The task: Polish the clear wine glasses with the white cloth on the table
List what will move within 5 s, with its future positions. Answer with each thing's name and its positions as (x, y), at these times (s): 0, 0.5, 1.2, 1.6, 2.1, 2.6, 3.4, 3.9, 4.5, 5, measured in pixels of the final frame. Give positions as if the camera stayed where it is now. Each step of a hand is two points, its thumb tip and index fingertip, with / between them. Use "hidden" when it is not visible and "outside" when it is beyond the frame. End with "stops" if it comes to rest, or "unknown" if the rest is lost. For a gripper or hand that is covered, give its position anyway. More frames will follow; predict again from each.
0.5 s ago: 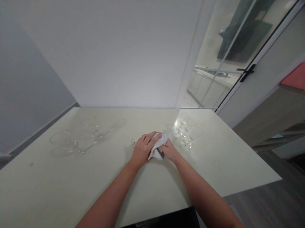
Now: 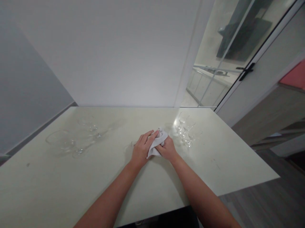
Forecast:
white cloth: (157, 142) (156, 143) (151, 147) (154, 146) (153, 146) (155, 154) (155, 144) stops
left hand: (155, 147)/(157, 132) (154, 146)/(157, 132) (148, 139)/(150, 131) (141, 137)/(151, 132) (153, 139)/(148, 133) (149, 140)/(151, 131) (154, 138)/(148, 131) stops
right hand: (153, 143)/(154, 143) (153, 143)/(153, 142) (149, 146)/(146, 146) (152, 142)/(148, 140) (146, 148)/(142, 139) (152, 145)/(149, 143) (149, 145)/(144, 140) stops

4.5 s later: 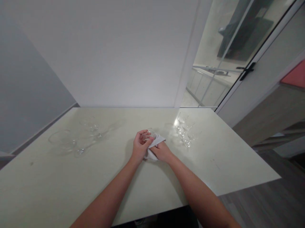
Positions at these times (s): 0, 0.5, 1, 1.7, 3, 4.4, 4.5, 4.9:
white cloth: (155, 144) (154, 145) (153, 147) (153, 147) (153, 148) (153, 158) stops
clear wine glass: (149, 139) (149, 138) (147, 138) (147, 138) (158, 124) (173, 120) stops
left hand: (154, 139)/(148, 132) (153, 138)/(148, 131) (151, 137)/(147, 131) (151, 137)/(147, 131) (165, 125)/(157, 115) (177, 121)/(171, 111) stops
right hand: (148, 146)/(144, 140) (149, 144)/(144, 140) (152, 140)/(147, 141) (152, 141)/(148, 143) (150, 148)/(152, 148) stops

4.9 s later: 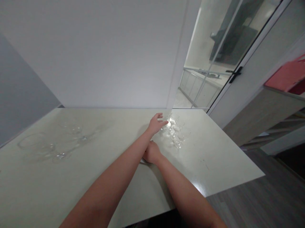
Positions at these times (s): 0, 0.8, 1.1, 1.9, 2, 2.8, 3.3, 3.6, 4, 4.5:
white cloth: (143, 161) (141, 151) (141, 151) (154, 147) (151, 147) (151, 143) (153, 142) (147, 148) (148, 144) (149, 144)
clear wine glass: (75, 130) (75, 130) (75, 130) (136, 145) (140, 145) (142, 144) (143, 144) (142, 149) (139, 146) (141, 146)
left hand: (168, 122)/(163, 114) (102, 115)/(97, 110) (88, 130)/(73, 121) (141, 141)/(140, 133) (145, 145)/(140, 134) (143, 149)/(139, 138) (143, 147)/(143, 136) (142, 147)/(145, 137) (143, 150)/(139, 138) (141, 148)/(144, 137)
right hand: (141, 150)/(141, 150) (141, 150)/(141, 149) (141, 150)/(140, 148) (142, 135)/(136, 138) (144, 138)/(136, 139) (150, 140)/(149, 139) (155, 137)/(149, 138) (145, 144)/(148, 140) (149, 141)/(148, 141) (147, 141)/(148, 136)

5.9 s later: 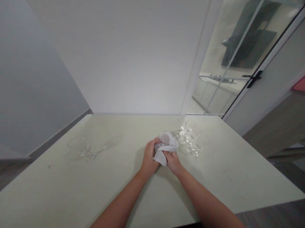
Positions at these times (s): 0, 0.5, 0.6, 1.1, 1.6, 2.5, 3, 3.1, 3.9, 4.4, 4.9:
white cloth: (165, 149) (166, 147) (167, 147) (165, 149) (165, 150) (166, 146) (162, 155) stops
clear wine glass: (162, 144) (161, 146) (161, 146) (163, 145) (162, 147) (160, 148) (154, 149) stops
right hand: (163, 150)/(161, 146) (169, 143)/(165, 144) (168, 144)/(165, 143) (161, 150)/(160, 144) (164, 147)/(160, 147) (160, 153)/(162, 145) (159, 155)/(158, 153) stops

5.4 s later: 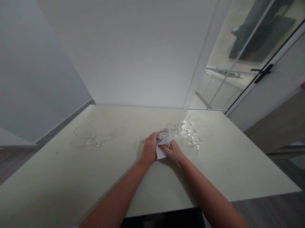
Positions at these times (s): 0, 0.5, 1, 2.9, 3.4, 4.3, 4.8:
white cloth: (163, 143) (166, 142) (170, 138) (162, 145) (166, 147) (170, 139) (155, 144)
clear wine glass: (155, 140) (154, 141) (157, 137) (154, 139) (158, 146) (141, 130) (183, 130)
left hand: (158, 142)/(161, 134) (162, 144)/(162, 134) (161, 140)/(154, 129) (162, 137)/(155, 130) (160, 140)/(160, 132) (144, 126)/(138, 120) (189, 133)/(183, 124)
right hand: (160, 145)/(158, 143) (165, 139)/(162, 142) (168, 139)/(166, 137) (158, 146)/(154, 144) (163, 141)/(158, 139) (163, 140)/(161, 141) (154, 149)/(153, 145)

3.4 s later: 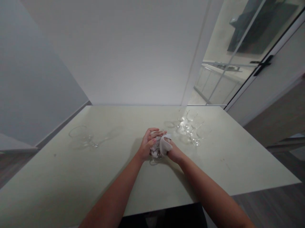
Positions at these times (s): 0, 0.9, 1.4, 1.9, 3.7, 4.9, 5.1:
white cloth: (164, 145) (168, 136) (154, 142) (153, 144) hidden (156, 145) (156, 145)
clear wine glass: (155, 144) (138, 128) (181, 127) (182, 127) stops
clear wine glass: (82, 136) (82, 136) (82, 136) (82, 136) (82, 136) (83, 135) (93, 134)
left hand: (157, 139)/(158, 130) (141, 125)/(135, 119) (187, 130)/(181, 121) (187, 128)/(182, 118) (164, 128)/(158, 120) (99, 132)/(78, 134) (108, 129)/(88, 130)
right hand: (161, 139)/(156, 137) (161, 138)/(159, 139) (153, 147)/(152, 143) (149, 150)/(152, 151) unknown

